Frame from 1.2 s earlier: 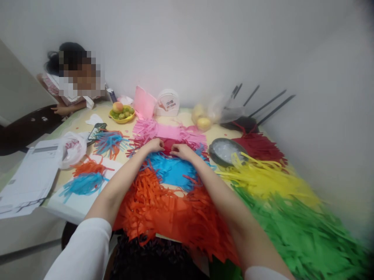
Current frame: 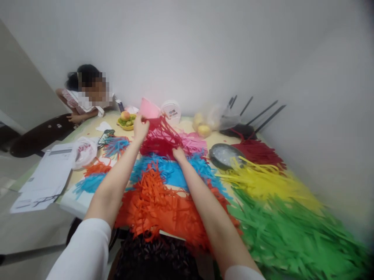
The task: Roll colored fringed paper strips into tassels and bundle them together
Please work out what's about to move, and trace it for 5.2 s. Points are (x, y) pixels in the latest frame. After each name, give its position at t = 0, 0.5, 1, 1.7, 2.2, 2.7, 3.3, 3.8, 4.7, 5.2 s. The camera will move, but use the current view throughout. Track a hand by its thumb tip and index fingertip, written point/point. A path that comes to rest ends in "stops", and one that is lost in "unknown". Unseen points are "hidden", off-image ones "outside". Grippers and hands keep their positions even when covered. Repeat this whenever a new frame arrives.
red fringed paper strip: (157, 132) (85, 93) (171, 178) (179, 188) (177, 175) (185, 176) (178, 185) (177, 186) (176, 190) (170, 189)
left hand: (146, 122)/(147, 120) (76, 95)/(77, 93) (159, 180)/(164, 174) (161, 187)/(170, 183) (158, 179)/(165, 176) (156, 177)/(166, 176) (153, 184)/(168, 176) (152, 186)/(162, 189) (169, 198)/(167, 194) (162, 191)/(157, 193)
right hand: (167, 148)/(169, 145) (179, 147)/(179, 145) (177, 182)/(167, 170) (195, 195)/(188, 170) (197, 180)/(184, 168) (225, 175)/(206, 161) (202, 190)/(181, 177) (197, 191)/(189, 197) (203, 194)/(183, 204) (176, 189)/(176, 192)

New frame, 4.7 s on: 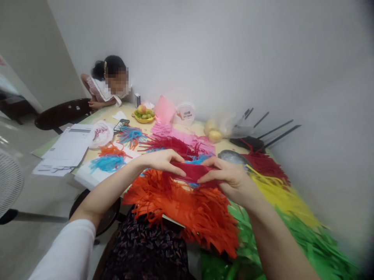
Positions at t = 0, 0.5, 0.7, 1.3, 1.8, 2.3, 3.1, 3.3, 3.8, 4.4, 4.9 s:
red fringed paper strip: (192, 173) (185, 172) (186, 177) (189, 162) (189, 160) (189, 162) (187, 163) (186, 162) (184, 162) (183, 164) (181, 160)
left hand: (186, 177)/(181, 176) (176, 174)/(172, 174) (178, 175)/(176, 174) (180, 157)/(184, 156) (178, 157)/(176, 161) (183, 161)/(179, 161) (181, 162)/(179, 159) (180, 161)/(179, 163) (184, 158)/(184, 161) (183, 164)/(179, 166) (180, 158)/(181, 160)
right hand: (216, 179)/(197, 185) (192, 173)/(190, 176) (194, 174)/(195, 180) (200, 167)/(198, 163) (204, 163)/(200, 169) (198, 166)/(199, 167) (194, 164)/(191, 160) (192, 165)/(190, 167) (193, 164)/(187, 161) (188, 165)/(185, 168) (189, 164)/(185, 161)

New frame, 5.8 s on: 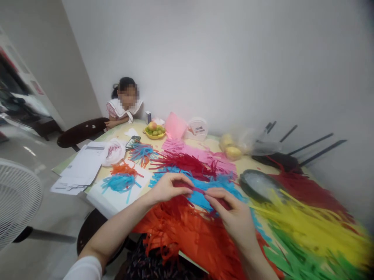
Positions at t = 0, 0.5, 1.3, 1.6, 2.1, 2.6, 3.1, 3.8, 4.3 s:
red fringed paper strip: (199, 191) (199, 192) (194, 195) (190, 210) (189, 199) (170, 199) (140, 169) (215, 209) (212, 221)
left hand: (197, 193)/(194, 190) (197, 190)/(195, 190) (193, 194)/(195, 196) (191, 215)/(193, 220) (186, 195)/(192, 196) (170, 186)/(173, 186) (139, 146)/(143, 151) (224, 200)/(219, 202) (227, 208)/(217, 207)
right hand: (208, 198)/(207, 201) (206, 195)/(205, 195) (204, 204)/(194, 199) (192, 214)/(189, 217) (189, 204)/(186, 199) (177, 196)/(171, 187) (195, 179)/(191, 175) (245, 183)/(239, 186) (263, 179)/(266, 188)

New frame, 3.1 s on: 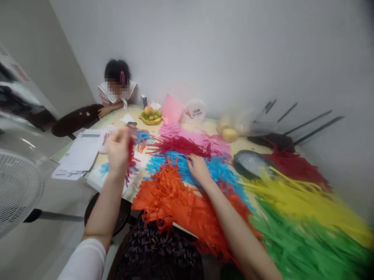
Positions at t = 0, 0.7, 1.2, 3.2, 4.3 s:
red fringed paper strip: (130, 152) (204, 186) (201, 196) hidden (137, 140)
red fringed paper strip: (179, 145) (179, 145) (179, 145) (179, 145) (196, 149)
left hand: (128, 129)/(133, 134) (213, 177)/(208, 179) (215, 183)/(206, 184) unknown
right hand: (188, 161)/(185, 158) (235, 161)/(229, 164) (253, 158)/(255, 165) (205, 176)/(202, 176) (202, 153)/(202, 155)

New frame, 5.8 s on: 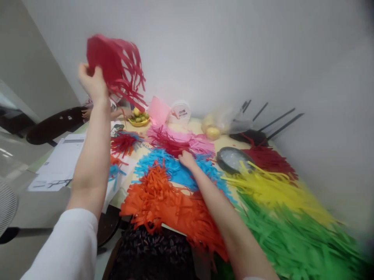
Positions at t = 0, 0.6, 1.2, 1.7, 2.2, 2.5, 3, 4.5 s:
red fringed paper strip: (110, 61) (168, 167) (183, 181) (189, 182) (188, 187) (191, 179) (183, 186) (177, 187)
left hand: (102, 70)/(106, 77) (164, 165)/(166, 164) (163, 169)/(169, 168) (163, 173)/(175, 174) (172, 185)/(182, 175) (175, 174)/(168, 179) (174, 177)/(169, 183) (172, 185)/(171, 182)
right hand: (176, 156)/(179, 153) (172, 174)/(166, 157) (198, 176)/(193, 173) (207, 180)/(203, 176) (208, 184)/(203, 187) (236, 173)/(223, 155) (191, 184)/(193, 188) (186, 186)/(185, 188)

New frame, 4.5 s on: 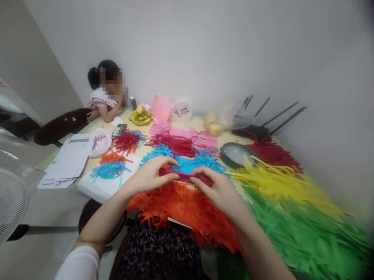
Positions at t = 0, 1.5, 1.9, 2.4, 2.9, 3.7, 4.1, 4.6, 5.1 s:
red fringed paper strip: (183, 177) (183, 178) (183, 176) (185, 178) (179, 179) (191, 173) (185, 166) (172, 175) (169, 180)
left hand: (178, 176)/(177, 174) (176, 176)/(172, 179) (179, 174)/(174, 173) (173, 177)/(179, 184) (175, 177)/(177, 181) (190, 168)/(196, 168) (179, 153)/(181, 155) (177, 160)/(176, 162) (177, 165)/(176, 166)
right hand: (191, 177)/(190, 179) (190, 180)/(191, 183) (192, 179)/(187, 176) (194, 180)/(191, 181) (192, 187)/(181, 180) (193, 171)/(188, 169) (212, 150)/(207, 149) unknown

